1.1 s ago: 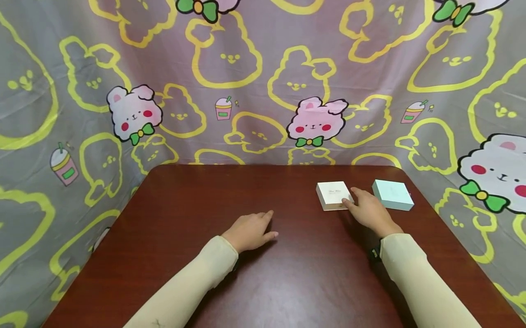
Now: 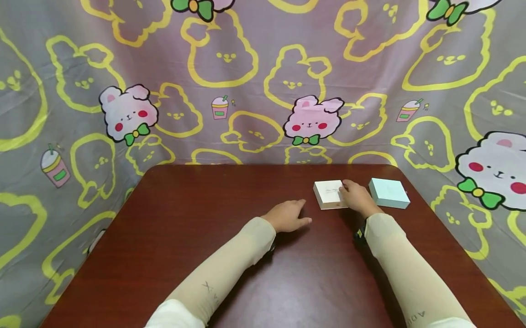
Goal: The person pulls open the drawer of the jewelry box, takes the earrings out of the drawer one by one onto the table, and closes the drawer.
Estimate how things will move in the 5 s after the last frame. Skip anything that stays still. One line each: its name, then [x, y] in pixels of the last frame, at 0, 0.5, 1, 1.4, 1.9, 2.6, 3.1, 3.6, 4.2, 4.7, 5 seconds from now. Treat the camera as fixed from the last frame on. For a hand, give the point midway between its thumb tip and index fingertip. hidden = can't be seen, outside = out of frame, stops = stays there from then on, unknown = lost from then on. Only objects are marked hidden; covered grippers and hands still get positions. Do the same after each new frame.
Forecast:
white jewelry box with sliding drawer: [330, 194] [330, 194] [328, 200] [325, 206] [320, 210] [312, 211] [306, 214] [299, 219] [290, 227] [285, 232] [283, 234]
left hand: [309, 211] [314, 207] [314, 204] [311, 201] [307, 202] [299, 202] [293, 206] [285, 210] [276, 217] [271, 222] [268, 224]
right hand: [343, 184] [342, 188] [339, 194] [335, 200] [329, 204] [319, 209] [314, 212] [308, 217] [299, 226] [294, 233] [291, 236]

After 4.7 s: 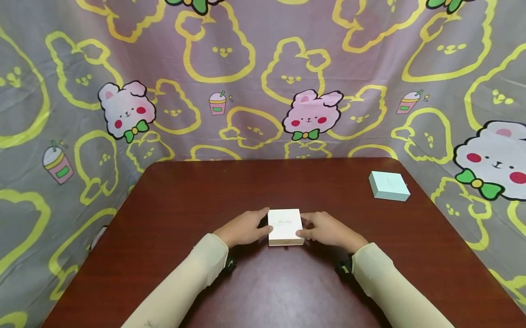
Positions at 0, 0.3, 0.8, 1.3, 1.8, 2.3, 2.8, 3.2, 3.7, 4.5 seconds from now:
white jewelry box with sliding drawer: [285, 227] [282, 229] [279, 231] [274, 237] [271, 240] [269, 242] [263, 244] [259, 245] [254, 248] [244, 249]
left hand: [271, 218] [267, 220] [265, 226] [268, 231] [268, 235] [268, 237] [265, 240] [261, 243] [255, 247] [247, 248]
right hand: [294, 228] [291, 231] [290, 229] [285, 231] [284, 231] [290, 242] [282, 252] [278, 252] [273, 255] [262, 257]

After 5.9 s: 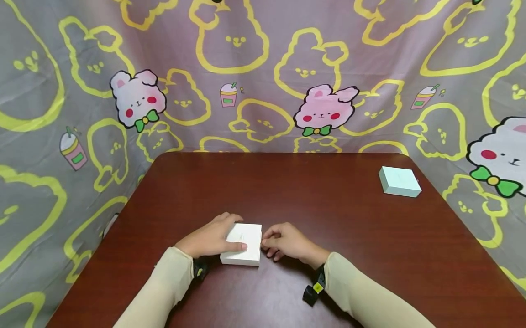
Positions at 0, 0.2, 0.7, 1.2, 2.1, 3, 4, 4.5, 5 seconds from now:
left hand: [244, 235] [242, 237] [240, 240] stops
right hand: [260, 244] [261, 245] [261, 244] [263, 246] [266, 246] [271, 247] [274, 249] [278, 249] [281, 248]

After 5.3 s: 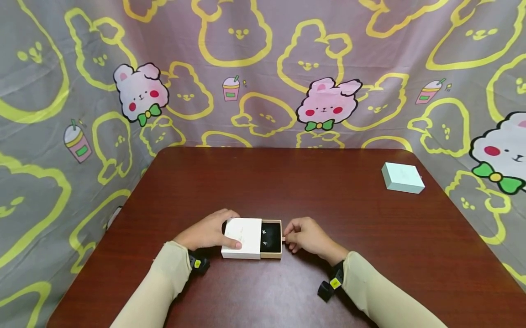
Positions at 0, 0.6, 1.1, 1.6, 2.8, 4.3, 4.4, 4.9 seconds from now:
right hand: [285, 239] [283, 232] [274, 229] [266, 229] [263, 235] [264, 233] stops

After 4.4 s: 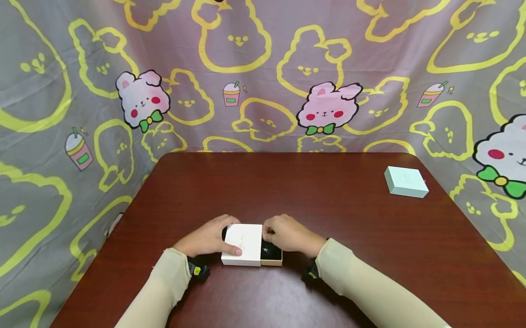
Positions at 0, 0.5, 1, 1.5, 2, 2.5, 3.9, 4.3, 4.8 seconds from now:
small silver star earring: [265, 237] [266, 235] [269, 233] [273, 233] [280, 231] [285, 232] [290, 236] stops
right hand: [264, 239] [264, 237] [268, 236] [271, 236] [278, 232] [283, 231] [289, 237] stops

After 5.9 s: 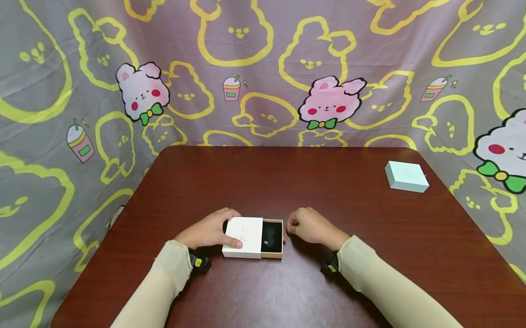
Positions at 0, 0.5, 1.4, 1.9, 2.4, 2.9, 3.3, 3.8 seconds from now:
right hand: [289, 232] [289, 227] [277, 226] [272, 232] [268, 238] [265, 242] [265, 247] [266, 247]

